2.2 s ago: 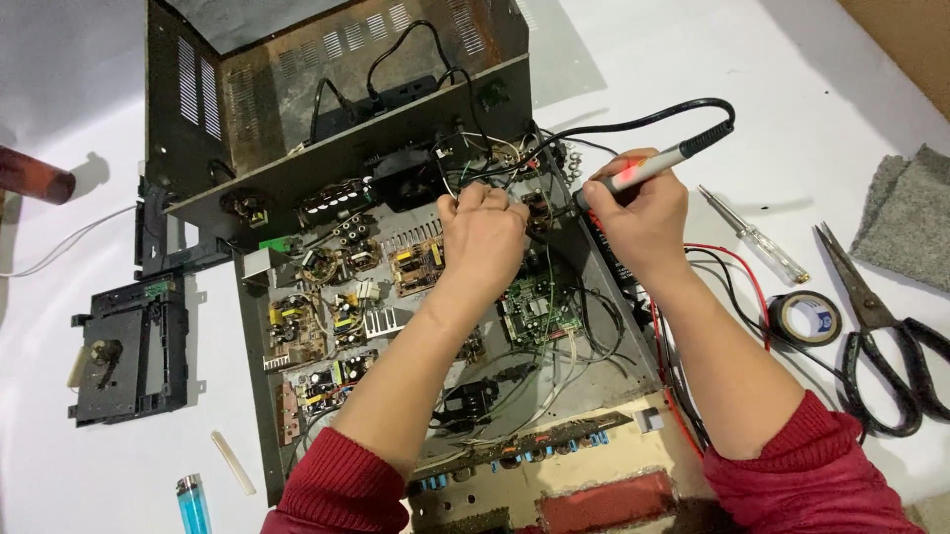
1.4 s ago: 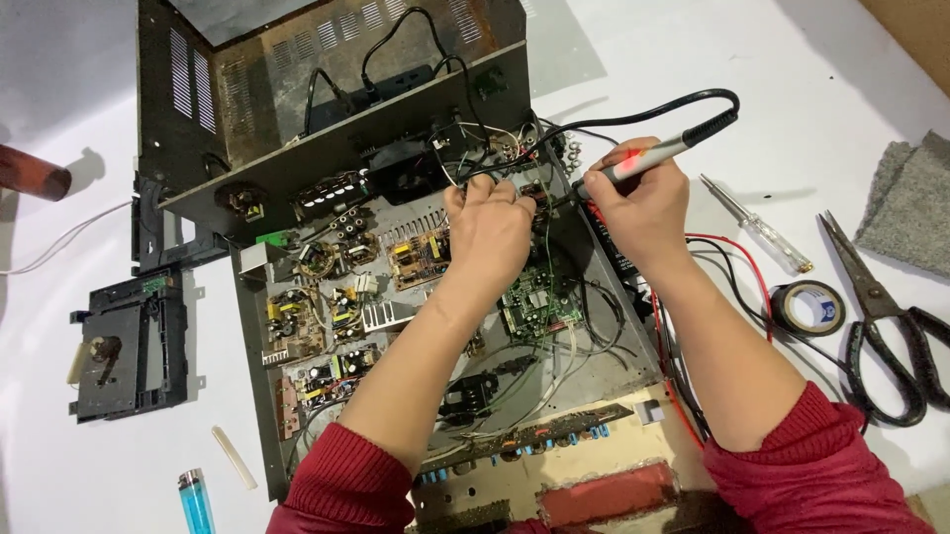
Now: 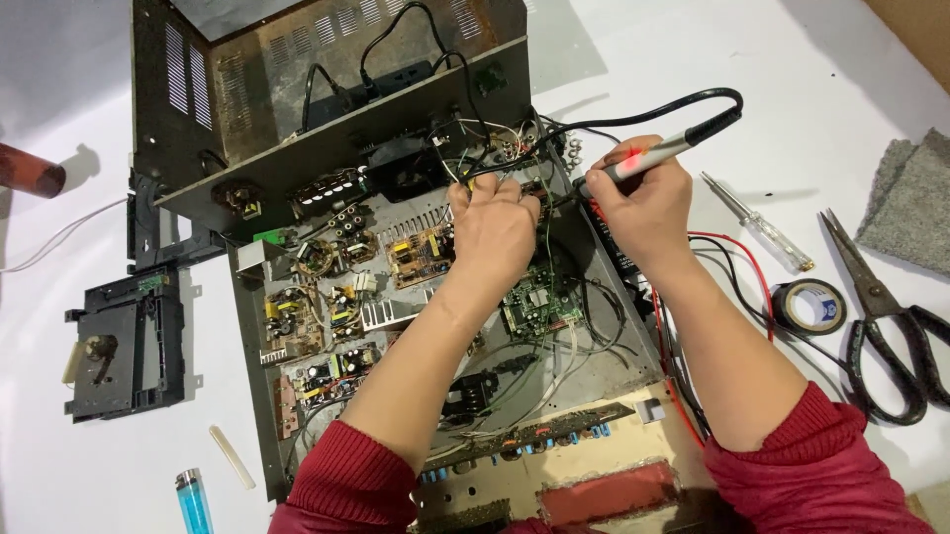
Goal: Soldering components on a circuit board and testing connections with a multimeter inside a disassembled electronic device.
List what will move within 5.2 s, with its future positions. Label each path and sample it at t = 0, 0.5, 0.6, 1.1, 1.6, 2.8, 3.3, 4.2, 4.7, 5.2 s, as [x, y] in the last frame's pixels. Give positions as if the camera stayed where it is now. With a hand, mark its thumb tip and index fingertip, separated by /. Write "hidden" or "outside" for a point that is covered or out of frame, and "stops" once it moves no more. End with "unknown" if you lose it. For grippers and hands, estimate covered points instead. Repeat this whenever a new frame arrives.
grey and white soldering iron: [647, 157] [646, 160] [646, 160] [646, 160] [648, 157] [629, 131] [608, 140] [601, 144] [603, 151] [627, 137]
left hand: [523, 221]/[526, 224] [523, 223]/[524, 228] [524, 223]/[524, 228] [524, 222]/[523, 228] [516, 214]/[516, 217] [490, 200]/[491, 219] [488, 202]/[492, 222] [501, 205]/[501, 217] [498, 211]/[500, 220] [486, 204]/[484, 223]
right hand: [597, 168]/[614, 161] [595, 169]/[614, 162] [594, 169]/[614, 162] [595, 169]/[614, 162] [598, 171]/[615, 163] [570, 153]/[584, 144] [564, 152]/[579, 146] [557, 155]/[572, 149] [562, 161]/[574, 156] [570, 152]/[576, 151]

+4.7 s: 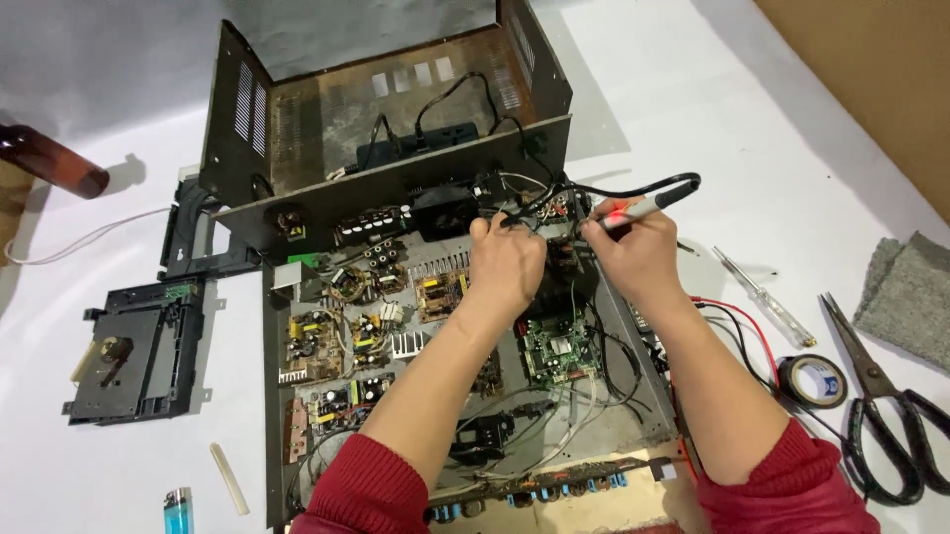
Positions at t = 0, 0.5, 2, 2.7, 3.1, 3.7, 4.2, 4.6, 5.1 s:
grey and white soldering iron: [629, 214] [655, 204] [611, 224] [603, 234] [603, 232] [677, 195] [691, 184] [706, 178] [715, 175]
yellow solder wire spool: hidden hidden hidden hidden hidden [485, 278] [475, 239] hidden hidden
left hand: [525, 257]/[526, 265] [516, 249]/[512, 266] [488, 263]/[489, 263] [492, 261]/[489, 263] [490, 257]/[491, 260] [488, 270]/[480, 267] [473, 225]/[476, 226] [526, 257]/[517, 272] [536, 237]/[541, 252]
right hand: [591, 218]/[602, 215] [601, 211]/[607, 211] [554, 241]/[571, 231] [549, 244]/[566, 235] [553, 243]/[567, 231] [614, 205]/[632, 201] [661, 179]/[672, 185] [668, 174]/[690, 174] [670, 166]/[683, 167]

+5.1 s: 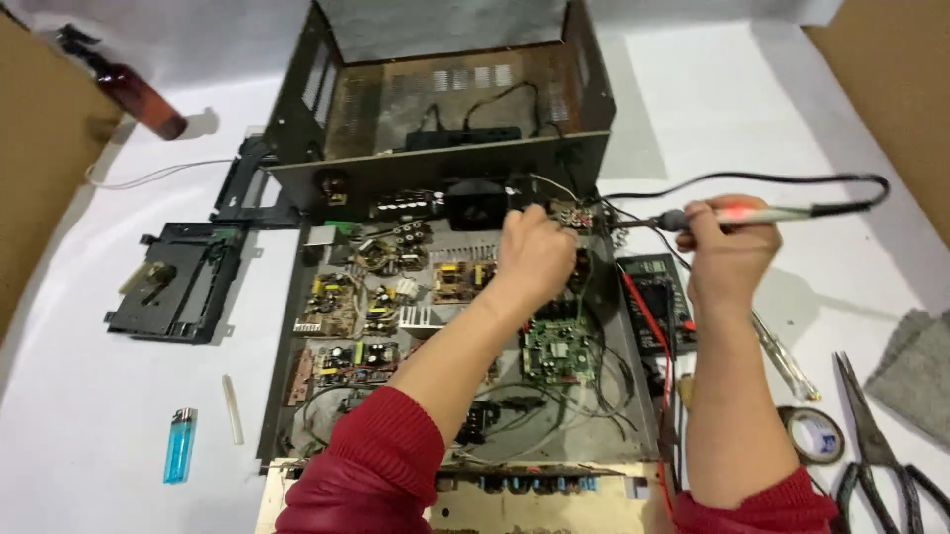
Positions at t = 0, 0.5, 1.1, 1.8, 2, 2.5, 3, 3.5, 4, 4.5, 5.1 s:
grey and white soldering iron: [738, 217] [684, 223] [674, 228] [674, 228] [673, 228] [672, 230] [673, 230] [739, 218] [624, 244] [608, 256] [594, 261]
yellow solder wire spool: hidden hidden hidden hidden hidden hidden hidden [439, 280] [481, 275] [472, 277] [460, 278]
left hand: [554, 248]/[556, 264] [555, 233]/[542, 256] [551, 246]/[544, 252] [555, 248]/[547, 259] [555, 249]/[547, 260] [555, 250]/[547, 260] [547, 255]/[539, 264] [438, 266]/[433, 280] [472, 272]/[471, 270] [486, 277]/[483, 274] [488, 275]/[481, 275]
right hand: [695, 201]/[708, 204] [633, 226]/[643, 223] [632, 228]/[641, 224] [630, 226]/[640, 222] [629, 225]/[639, 221] [628, 228]/[638, 223] [633, 229]/[641, 224] [693, 215]/[709, 217] [574, 247]/[589, 242] [559, 262]/[573, 254] [549, 271]/[560, 260]

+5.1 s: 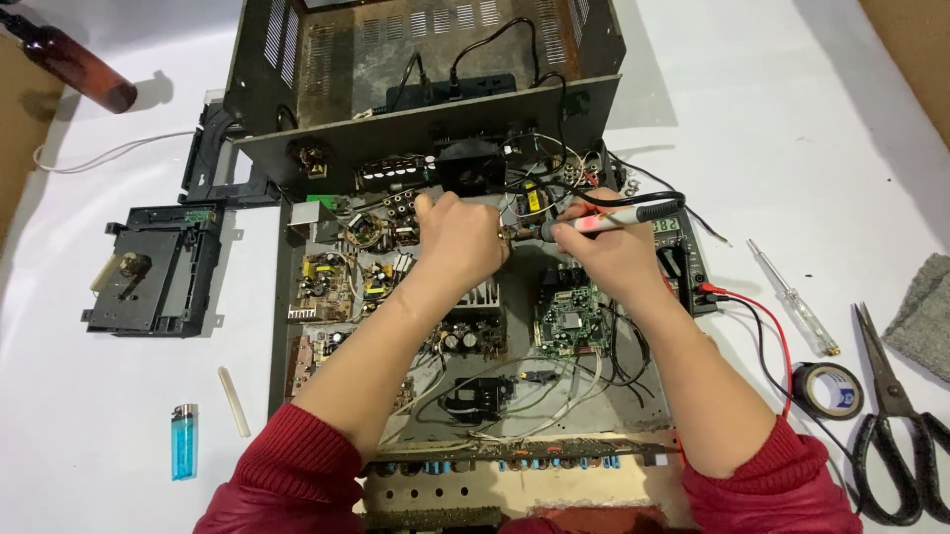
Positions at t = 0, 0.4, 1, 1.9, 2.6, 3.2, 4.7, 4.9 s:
grey and white soldering iron: [606, 221] [644, 209] [546, 187] [534, 186] [532, 185] [550, 183] [519, 198] [519, 200]
left hand: [491, 242]/[483, 242] [452, 238]/[447, 238] [465, 215]/[456, 221] [457, 216]/[455, 225] [458, 213]/[454, 229] [433, 219]/[426, 226] [441, 226]/[441, 235] [447, 224]/[441, 235]
right hand: [558, 234]/[568, 221] [579, 220]/[594, 209] [514, 194]/[527, 182] [502, 202]/[512, 192] [501, 205]/[510, 195] [498, 198]/[520, 191] [487, 216]/[496, 211] [487, 215]/[496, 212]

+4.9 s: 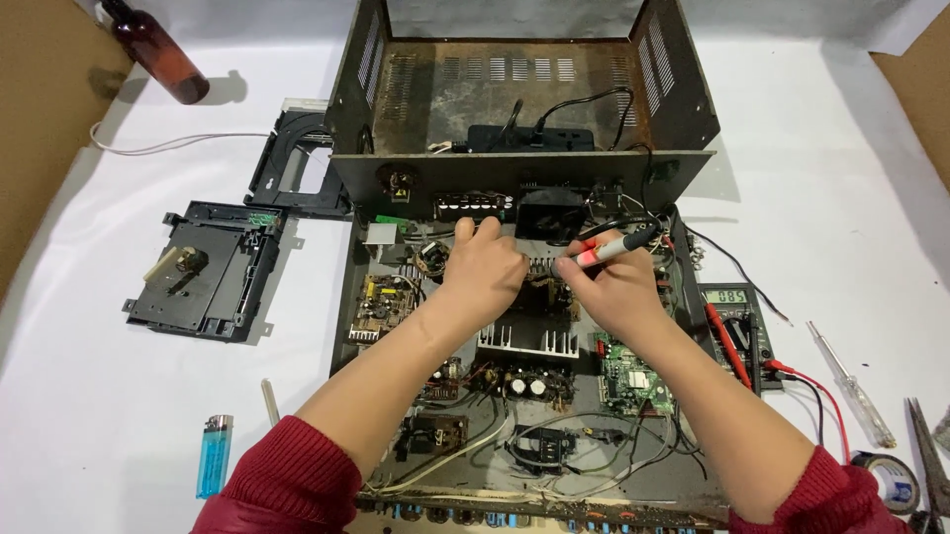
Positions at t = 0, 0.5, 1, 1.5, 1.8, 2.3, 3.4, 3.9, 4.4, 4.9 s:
grey and white soldering iron: [600, 254] [601, 254] [585, 255] [588, 253] [590, 242] [584, 250] [631, 272] [621, 270] [614, 268] [613, 273]
left hand: [516, 266]/[507, 275] [510, 263]/[507, 272] [544, 258]/[528, 264] [530, 255]/[521, 265] [515, 246]/[513, 251] [532, 248]/[517, 252] [496, 276]/[492, 283] [509, 264]/[503, 282] stops
right hand: [565, 264]/[573, 262] [564, 260]/[572, 256] [550, 257]/[553, 237] [555, 255]/[551, 249] [559, 257]/[554, 246] [557, 260]/[568, 267] [574, 274]/[595, 270] [571, 274]/[586, 269] [569, 274]/[581, 267] [568, 278]/[580, 275]

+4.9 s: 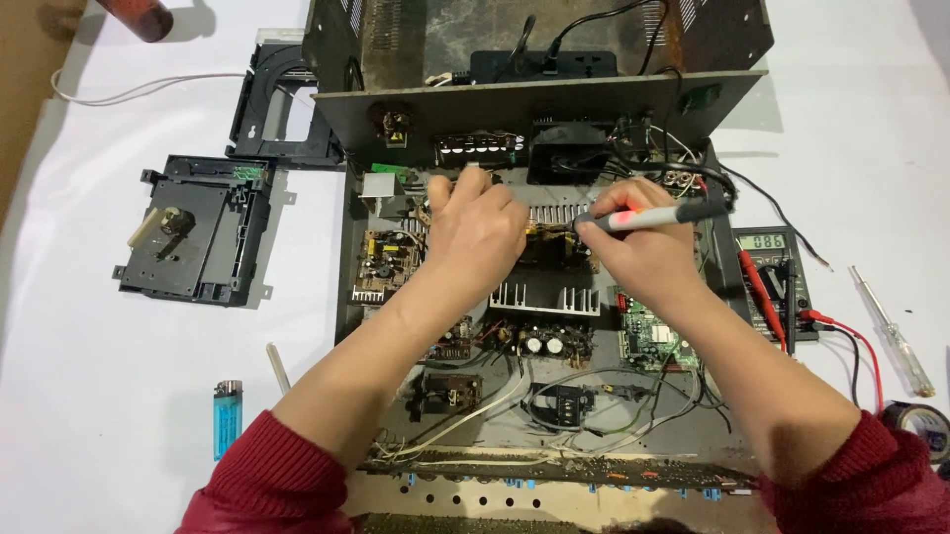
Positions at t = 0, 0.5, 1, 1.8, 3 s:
grey and white soldering iron: [638, 220] [640, 255] [628, 255] [621, 215] [621, 225]
left hand: [519, 213]/[510, 229] [528, 238]/[520, 248] [523, 233]/[518, 245] [526, 245]/[518, 248] [527, 244]/[517, 248]
right hand: [588, 226]/[601, 222] [584, 250]/[602, 249] [574, 254]/[592, 251] [579, 229]/[589, 222] [578, 230]/[586, 227]

